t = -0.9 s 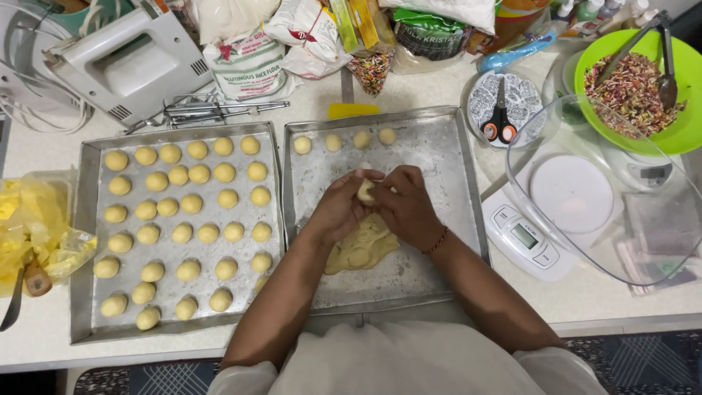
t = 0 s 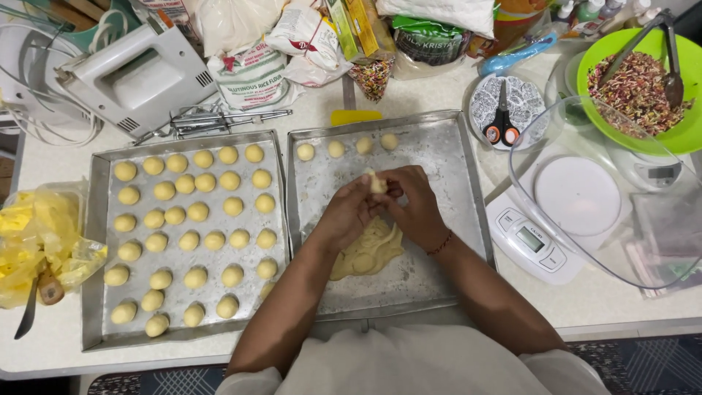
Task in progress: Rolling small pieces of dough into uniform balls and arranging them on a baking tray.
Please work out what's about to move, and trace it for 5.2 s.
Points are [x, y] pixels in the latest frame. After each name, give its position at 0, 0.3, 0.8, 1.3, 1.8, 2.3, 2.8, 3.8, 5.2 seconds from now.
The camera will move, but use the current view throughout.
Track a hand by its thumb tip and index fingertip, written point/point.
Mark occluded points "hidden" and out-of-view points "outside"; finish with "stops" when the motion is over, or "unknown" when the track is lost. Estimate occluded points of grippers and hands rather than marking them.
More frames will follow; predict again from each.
small yellow dough ball: [377, 184] [378, 198] [384, 193] [380, 194] [385, 193] [382, 194] [389, 195] [377, 187] [374, 189]
left hand: [369, 172]/[384, 179] [376, 186]/[386, 176] [383, 187]/[392, 183] [376, 181]/[387, 174] [383, 187]/[391, 182] [377, 183]/[388, 176] [380, 185]/[391, 184] [373, 178]/[384, 176] [373, 178]/[380, 171]
right hand: [376, 195]/[379, 171] [373, 202]/[384, 188] [389, 190]/[384, 170] [375, 199]/[387, 186] [393, 179]/[386, 182] [375, 198]/[387, 186] [394, 182]/[386, 184] [384, 188]/[381, 170] [376, 201]/[371, 168]

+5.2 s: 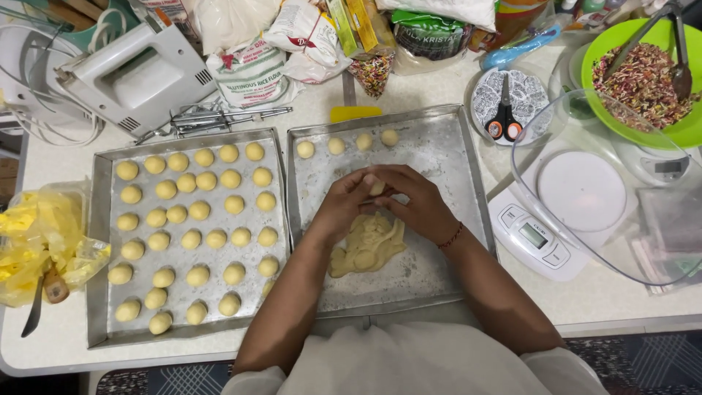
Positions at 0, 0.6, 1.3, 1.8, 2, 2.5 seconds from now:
small yellow dough ball: [375, 187] [370, 185] [362, 181] [357, 175] [360, 179] [381, 192]
left hand: [373, 175]/[381, 167] [385, 188]/[383, 179] [372, 183]/[361, 162] [360, 172]/[361, 154] [370, 181]/[368, 159] [379, 182]/[392, 176]
right hand: [377, 198]/[372, 165] [383, 192]/[379, 182] [394, 189]/[389, 189] [382, 219]/[382, 208] [385, 196]/[388, 179] [390, 183]/[382, 176]

